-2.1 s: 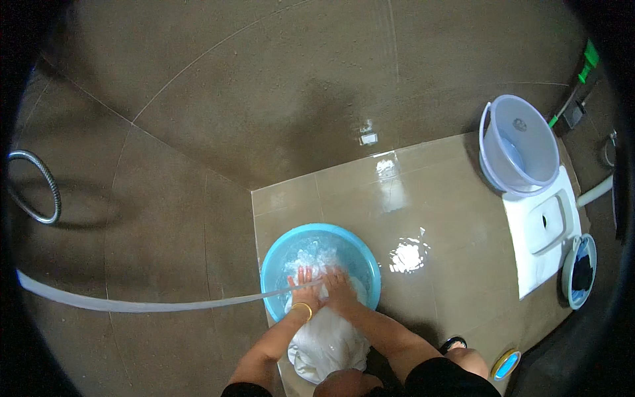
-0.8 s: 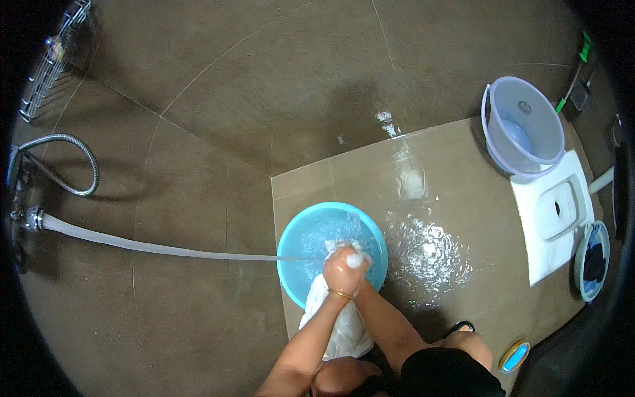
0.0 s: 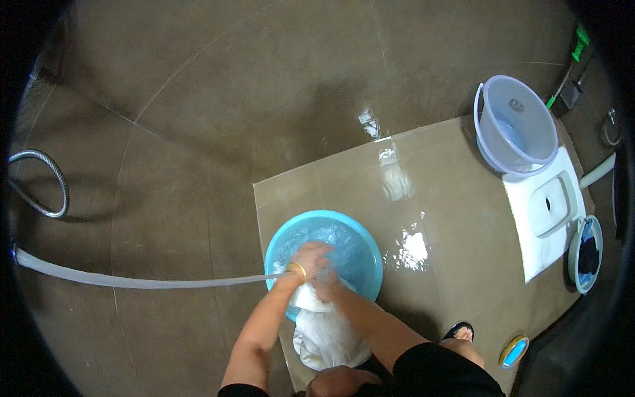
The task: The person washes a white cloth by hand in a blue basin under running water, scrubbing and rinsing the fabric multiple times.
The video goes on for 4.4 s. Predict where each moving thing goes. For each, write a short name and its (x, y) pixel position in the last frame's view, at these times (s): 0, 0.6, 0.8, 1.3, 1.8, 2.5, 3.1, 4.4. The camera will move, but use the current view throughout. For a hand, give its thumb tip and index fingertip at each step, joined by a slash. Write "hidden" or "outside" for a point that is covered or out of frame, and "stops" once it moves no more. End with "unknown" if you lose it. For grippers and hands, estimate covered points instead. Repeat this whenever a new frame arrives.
white cloth: (325, 328) (345, 305) (340, 308) (341, 315) (339, 321) (343, 308) (348, 308) (340, 298)
left hand: (330, 261)/(329, 245) (323, 249)/(321, 238) (339, 241)/(329, 225) (351, 268)/(348, 252) (341, 254)/(336, 256) (329, 273)/(319, 264) (324, 265)/(307, 259) (329, 278)/(316, 253)
right hand: (321, 285)/(316, 267) (356, 263)/(361, 255) (359, 267)/(360, 263) (365, 262)/(352, 257) (342, 269)/(331, 268) (334, 256)/(331, 244) (339, 258)/(352, 241) (340, 275)/(338, 247)

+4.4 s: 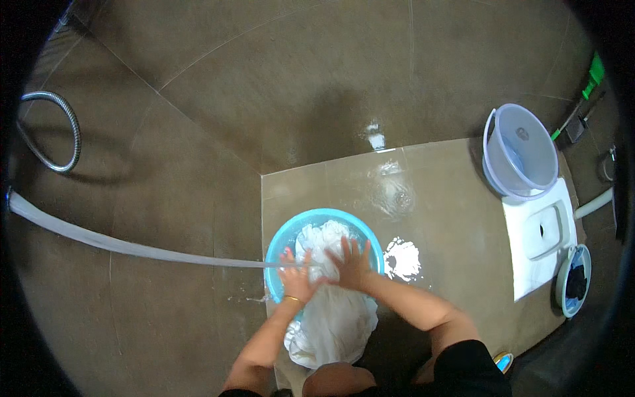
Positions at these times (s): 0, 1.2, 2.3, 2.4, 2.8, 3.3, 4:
white cloth: (329, 300) (329, 282) (320, 285) (318, 291) (317, 291) (320, 296) (316, 298)
left hand: (319, 279)/(309, 253) (318, 274)/(311, 280) (303, 282)/(298, 257) (306, 271)/(297, 249) (321, 260)/(313, 242) (325, 245)/(312, 233) (351, 316)/(358, 301)
right hand: (331, 276)/(331, 249) (335, 277)/(350, 272) (310, 306)/(320, 295) (327, 287)/(334, 277) (328, 286)/(340, 267) (342, 275)/(356, 266) (356, 245)/(334, 243)

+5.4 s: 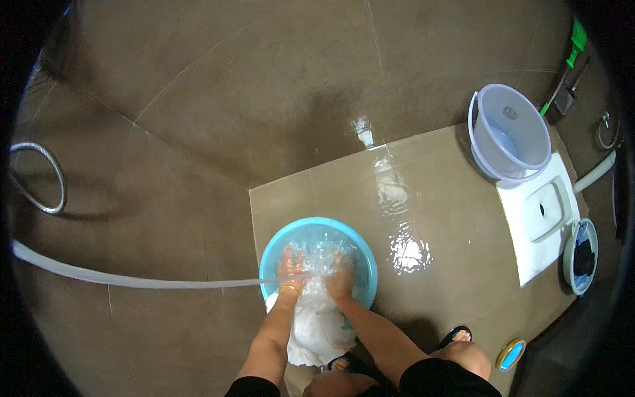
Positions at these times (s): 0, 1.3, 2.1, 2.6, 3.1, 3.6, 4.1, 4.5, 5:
white cloth: (316, 313) (311, 308) (321, 305) (314, 309) (319, 295) (330, 278) (328, 270) (319, 284) (280, 286)
left hand: (305, 269)/(299, 253) (309, 287)/(286, 260) (297, 276)/(291, 267) (354, 293)/(342, 277) (315, 241)/(309, 230) (305, 323)/(267, 305) (314, 363)/(310, 343) (273, 351)/(264, 320) outside/(154, 348)
right hand: (327, 272)/(338, 253) (325, 291)/(322, 261) (335, 253)/(314, 258) (342, 258)/(319, 261) (333, 237)/(333, 221) (373, 277)/(381, 267) (300, 346)/(294, 348) (304, 321)/(288, 320) (304, 234)/(314, 204)

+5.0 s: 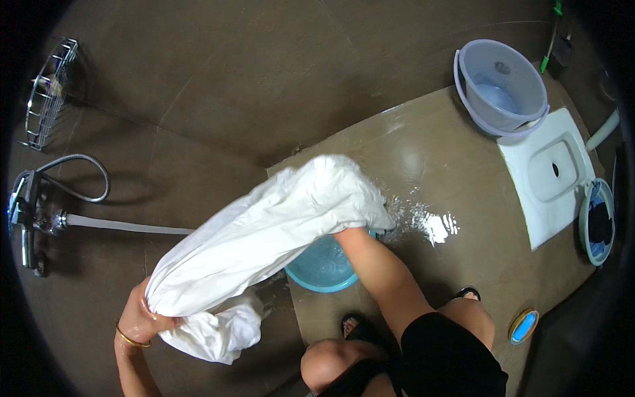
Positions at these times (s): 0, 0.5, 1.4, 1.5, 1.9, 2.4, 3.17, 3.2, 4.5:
white cloth: (278, 228) (334, 196) (338, 218) (375, 202) (343, 214) (340, 212) (331, 225) (329, 225) (357, 226)
left hand: (187, 322)/(178, 276) (269, 284)/(257, 253) (341, 268)/(323, 243) (347, 261)/(333, 240) (344, 274)/(334, 251) (342, 268)/(329, 255) (307, 292)/(314, 247) (312, 294)/(321, 251) (346, 259)/(324, 245)
right hand: (307, 192)/(316, 168) (323, 190)/(330, 167) (335, 229)/(324, 225) (339, 227)/(331, 221) (338, 231)/(332, 226) (343, 242)/(341, 236) (345, 194)/(310, 200) (336, 190)/(303, 199) (330, 239)/(339, 228)

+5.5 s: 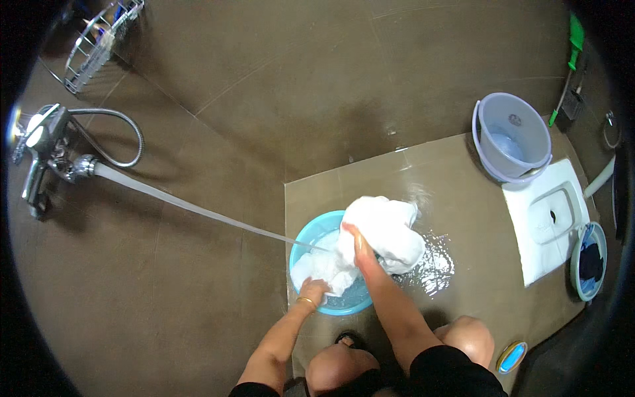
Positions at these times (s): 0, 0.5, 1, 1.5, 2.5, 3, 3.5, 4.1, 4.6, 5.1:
white cloth: (367, 241) (338, 207) (357, 246) (390, 196) (387, 251) (388, 250) (389, 248) (387, 247) (386, 246) (383, 226)
left hand: (325, 292)/(330, 291) (302, 245)/(288, 230) (331, 237)/(318, 205) (367, 229)/(348, 189) (347, 291)/(337, 265) (335, 264)/(329, 249) (345, 280)/(324, 259) (344, 276)/(324, 262) (337, 286)/(329, 279) (281, 237)/(269, 217)
right hand: (345, 228)/(344, 226) (330, 188)/(296, 182) (294, 283)/(295, 261) (367, 208)/(354, 156) (343, 260)/(352, 256) (350, 258)/(358, 252) (363, 260)/(369, 259) (350, 271)/(361, 262) (345, 272)/(362, 265) (356, 233)/(320, 227)

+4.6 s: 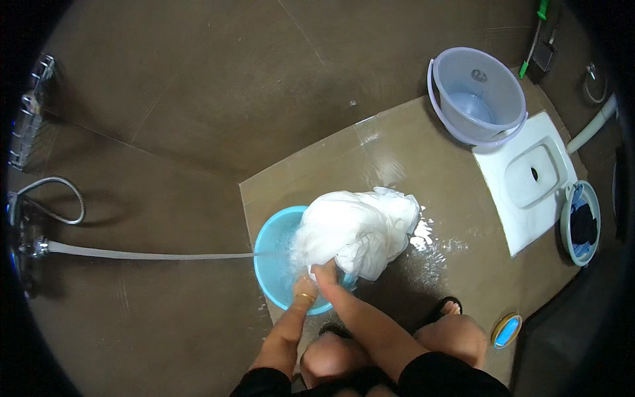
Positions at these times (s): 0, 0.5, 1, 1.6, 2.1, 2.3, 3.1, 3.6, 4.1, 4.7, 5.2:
white cloth: (352, 230) (329, 225) (341, 227) (355, 229) (359, 227) (359, 231) (348, 230) (347, 228) (359, 230) (355, 227) (340, 226)
left hand: (310, 278)/(302, 272) (205, 272)/(194, 250) (227, 302)/(215, 265) (311, 288)/(299, 252) (311, 269)/(306, 258) (304, 282)/(302, 273) (278, 209)/(280, 213) (260, 283)/(257, 273) (317, 272)/(304, 248) (308, 271)/(308, 263) (179, 219)/(206, 193)
right hand: (311, 267)/(330, 255) (303, 236)/(266, 233) (300, 221)/(270, 215) (317, 245)/(331, 243) (324, 249)/(335, 243) (321, 246)/(315, 249) (288, 224)/(273, 224) (301, 233)/(303, 239) (315, 239)/(322, 234) (318, 266)/(317, 267) (400, 242)/(360, 230)

